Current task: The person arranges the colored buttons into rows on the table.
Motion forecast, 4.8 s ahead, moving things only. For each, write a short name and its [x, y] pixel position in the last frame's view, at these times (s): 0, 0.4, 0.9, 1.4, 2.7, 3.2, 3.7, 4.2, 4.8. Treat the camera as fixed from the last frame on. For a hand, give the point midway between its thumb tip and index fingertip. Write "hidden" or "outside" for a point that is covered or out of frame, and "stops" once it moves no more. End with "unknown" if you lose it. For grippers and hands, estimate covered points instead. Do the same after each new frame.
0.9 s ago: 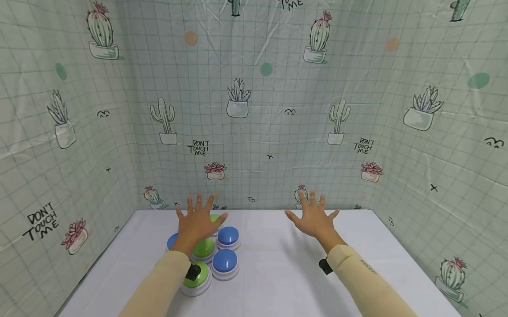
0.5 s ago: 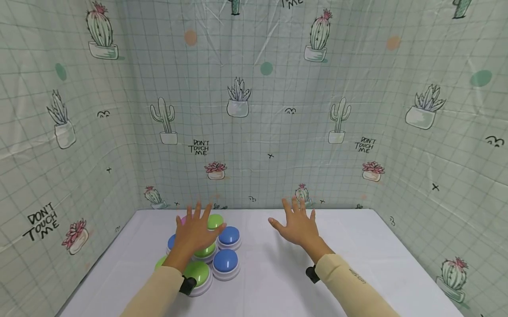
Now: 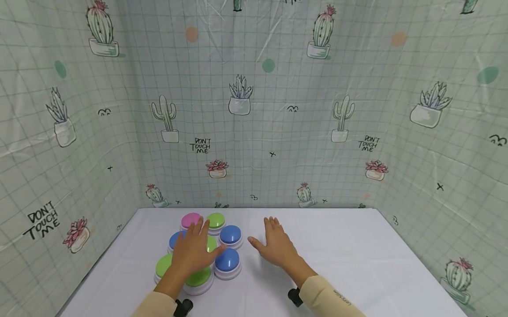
blue button with white base: [228, 262] [228, 262] [228, 262] [227, 261] [227, 262] [228, 261] [231, 259] [235, 258] [242, 255]
left hand: [219, 232] [221, 245] [223, 255] [227, 260] [225, 260] [226, 261] [230, 259] [233, 256] [239, 252]
right hand: [259, 227] [244, 244] [238, 253] [236, 257] [233, 259] [235, 260] [238, 257] [241, 255] [248, 253]

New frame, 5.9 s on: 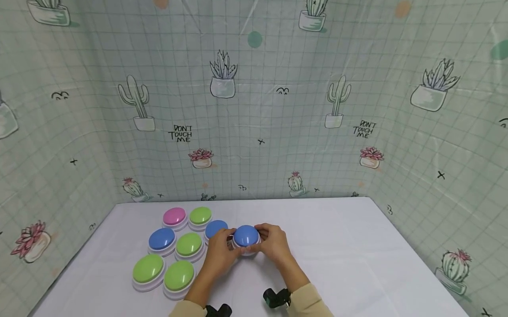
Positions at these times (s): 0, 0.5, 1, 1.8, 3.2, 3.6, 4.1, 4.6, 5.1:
blue button with white base: [246, 239] [253, 233] [257, 230] [264, 227] [265, 225] [266, 225] [266, 225] [265, 224] [266, 228]
left hand: [242, 238] [246, 233] [252, 232] [259, 230] [261, 229] [260, 229] [261, 230] [259, 229] [257, 224]
right hand: [253, 236] [259, 232] [264, 229] [272, 225] stops

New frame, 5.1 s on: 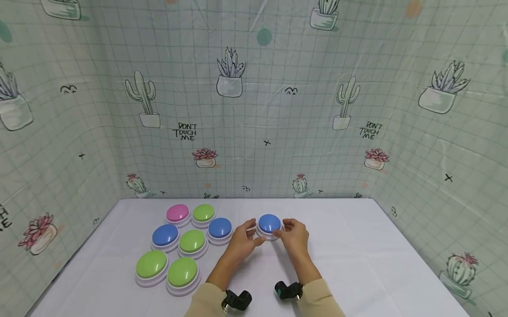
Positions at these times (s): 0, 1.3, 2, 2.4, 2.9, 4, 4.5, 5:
green button with white base: [183, 275] hidden [176, 280] [180, 285] [179, 288] [188, 287] [209, 277] [232, 266]
left hand: [262, 227] [205, 250] [181, 272] [181, 282] [182, 286] [187, 286] [204, 277] [228, 266]
right hand: [280, 225] [226, 247] [194, 273] [194, 280] [193, 283] [196, 285] [216, 274] [238, 264]

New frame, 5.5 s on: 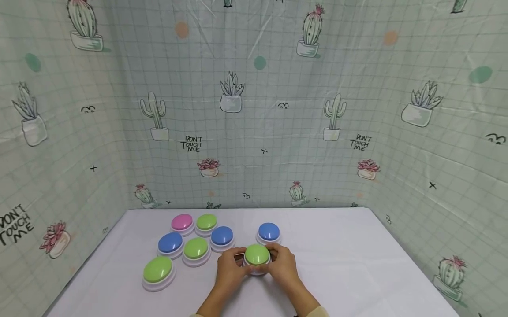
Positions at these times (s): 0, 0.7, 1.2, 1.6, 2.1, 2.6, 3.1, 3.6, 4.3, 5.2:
green button with white base: [257, 257] [283, 253] [292, 246] [295, 239] [294, 234] stops
left hand: [253, 257] [278, 253] [289, 248] [292, 243] [294, 239] stops
right hand: [261, 256] [287, 252] [297, 245] [300, 239] [299, 234] stops

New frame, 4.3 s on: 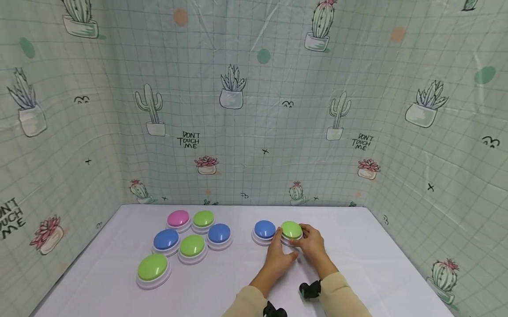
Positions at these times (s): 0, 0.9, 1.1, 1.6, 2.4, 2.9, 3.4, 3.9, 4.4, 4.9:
green button with white base: [153, 269] [153, 269] [153, 269] [153, 269] [153, 269] [153, 269] [153, 269] [155, 267] [155, 269] [166, 271]
left hand: [291, 238] [290, 238] [291, 239] [287, 244] [255, 242] [211, 237] [170, 245] [159, 259] [157, 267] [165, 268]
right hand: [297, 231] [297, 231] [297, 231] [300, 232] [277, 230] [243, 236] [215, 245] [197, 255] [185, 265] [184, 268]

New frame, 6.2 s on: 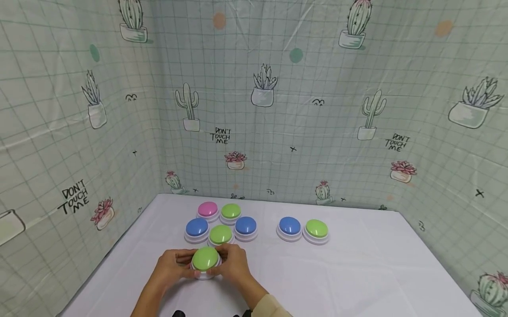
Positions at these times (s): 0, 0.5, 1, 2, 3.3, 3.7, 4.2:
green button with white base: [206, 262] [205, 261] [205, 261] [206, 263] [249, 256] [266, 254] [286, 253]
left hand: [202, 261] [203, 260] [203, 261] [204, 262] [245, 255] [262, 254] [282, 253]
right hand: [214, 259] [214, 259] [214, 260] [215, 260] [257, 253] [273, 253] [291, 252]

